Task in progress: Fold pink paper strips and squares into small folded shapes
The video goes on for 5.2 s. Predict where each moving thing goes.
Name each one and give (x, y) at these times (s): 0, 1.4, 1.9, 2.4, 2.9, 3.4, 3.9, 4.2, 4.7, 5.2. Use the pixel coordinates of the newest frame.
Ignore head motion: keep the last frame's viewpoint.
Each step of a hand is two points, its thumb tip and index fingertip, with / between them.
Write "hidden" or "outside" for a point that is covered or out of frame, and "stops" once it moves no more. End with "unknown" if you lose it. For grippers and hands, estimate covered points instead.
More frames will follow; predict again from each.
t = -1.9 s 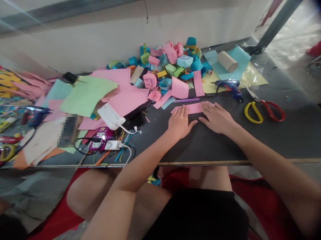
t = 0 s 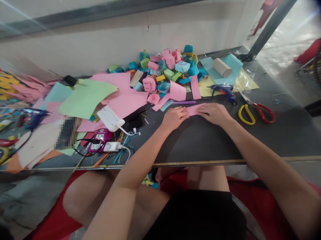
folded pink paper strip: (193, 111) (192, 114) (193, 115) (191, 119) (194, 118) (192, 116) stops
left hand: (188, 115)/(188, 112) (187, 115)/(186, 114) (185, 113)/(185, 117) (186, 117)/(182, 121) (187, 120)/(191, 120) (190, 121)/(191, 118) (189, 118)/(189, 111) (191, 116)/(190, 115) stops
right hand: (198, 112)/(195, 112) (197, 111)/(195, 112) (198, 111)/(197, 113) (197, 111)/(200, 113) (202, 107)/(204, 108) (196, 113)/(192, 110) (195, 115)/(190, 108) (194, 114)/(190, 112) (193, 114)/(191, 117) (192, 114)/(190, 117)

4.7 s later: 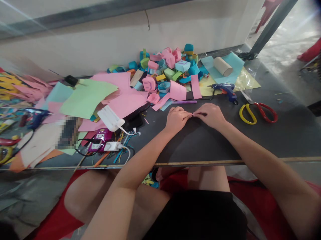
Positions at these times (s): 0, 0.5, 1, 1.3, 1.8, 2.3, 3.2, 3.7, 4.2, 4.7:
folded pink paper strip: (193, 115) (192, 115) (192, 113) (192, 113) (192, 111) (193, 110) (190, 104) (192, 113) stops
left hand: (191, 114)/(192, 115) (190, 115)/(192, 116) (190, 113)/(192, 114) (189, 113)/(190, 114) (185, 109)/(184, 111) (182, 108)/(181, 110) (180, 104)/(178, 107) (187, 111)/(185, 112) (190, 113)/(190, 113) (189, 112)/(185, 113)
right hand: (193, 114)/(192, 116) (193, 114)/(190, 117) (194, 112)/(191, 114) (194, 111)/(191, 114) (199, 107)/(196, 110) (202, 106)/(200, 107) (214, 94)/(210, 103) (197, 111)/(195, 113) (195, 112)/(192, 114) (195, 112)/(192, 113)

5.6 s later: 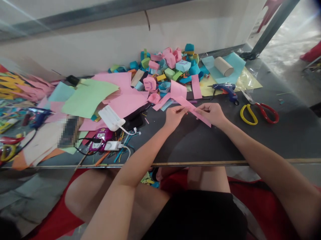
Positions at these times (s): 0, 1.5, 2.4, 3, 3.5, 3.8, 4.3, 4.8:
folded pink paper strip: (192, 109) (193, 110) (189, 114) (196, 110) (199, 107) (198, 108) (193, 113) (192, 113)
left hand: (190, 105)/(188, 112) (175, 96)/(175, 100) (176, 98)/(182, 108) (194, 118)/(193, 122) (197, 126)/(195, 124) (196, 123)/(196, 120) (192, 121)/(192, 117) (185, 112)/(188, 112)
right hand: (193, 110)/(194, 112) (194, 112)/(196, 114) (200, 107)/(196, 109) (201, 105)/(198, 105) (202, 104)/(199, 102) (202, 105)/(198, 103) (198, 110)/(194, 104) (199, 112)/(193, 106)

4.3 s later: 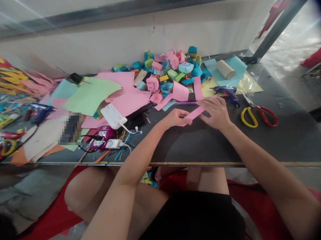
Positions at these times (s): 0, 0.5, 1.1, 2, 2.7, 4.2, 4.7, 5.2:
folded pink paper strip: (195, 114) (194, 114) (195, 115) (194, 120) (196, 121) (195, 122) (194, 113) (195, 112)
left hand: (193, 122)/(193, 118) (186, 113)/(189, 113) (182, 115)/(188, 116) (182, 112)/(185, 117) (184, 117)/(190, 119) (193, 127)/(192, 129) (189, 117)/(189, 121) (192, 121)/(192, 122)
right hand: (199, 112)/(195, 105) (200, 113)/(194, 108) (202, 113)/(198, 113) (203, 117)/(199, 118) (206, 118)/(198, 121) (199, 127)/(196, 129) (196, 118)/(195, 121) (197, 119)/(196, 122)

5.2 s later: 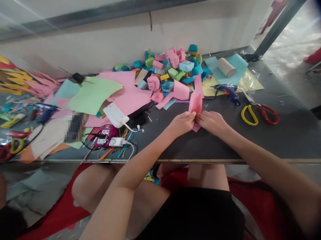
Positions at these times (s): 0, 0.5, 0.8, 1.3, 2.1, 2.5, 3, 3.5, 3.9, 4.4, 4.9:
folded pink paper strip: (196, 110) (197, 112) (196, 114) (195, 115) (196, 111) (196, 111) (193, 111) (194, 113) (193, 116) stops
left hand: (192, 119)/(193, 120) (191, 128)/(193, 128) (189, 129)/(192, 125) (190, 131)/(192, 124) (189, 117)/(190, 119) (193, 119)/(195, 120) (186, 108)/(193, 105) (186, 108)/(189, 108) (184, 112)/(191, 112) (184, 115)/(189, 115) (185, 116)/(189, 116)
right hand: (198, 117)/(196, 121) (202, 123)/(198, 125) (202, 127)/(197, 123) (200, 127)/(196, 123) (203, 115)/(197, 115) (198, 114)/(198, 116) (201, 107)/(192, 107) (200, 107)/(193, 108) (199, 111)/(191, 113) (200, 112)/(194, 115) (199, 114)/(191, 117)

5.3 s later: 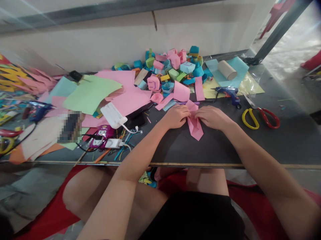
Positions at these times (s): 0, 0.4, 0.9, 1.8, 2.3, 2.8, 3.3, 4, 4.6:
folded pink paper strip: (194, 121) (194, 120) (195, 121) (195, 122) (195, 122) (195, 123) (194, 116) stops
left hand: (184, 117)/(190, 118) (184, 118)/(189, 119) (185, 119)/(191, 120) (185, 121)/(189, 126) (186, 124)/(190, 129) (191, 127)/(191, 128) (191, 121)/(191, 125) stops
right hand: (200, 116)/(194, 120) (201, 117)/(194, 119) (202, 117)/(194, 120) (203, 122)/(199, 127) (202, 122)/(197, 127) (200, 126)/(197, 129) (198, 121)/(195, 125) (197, 121)/(194, 124) (196, 121)/(195, 123)

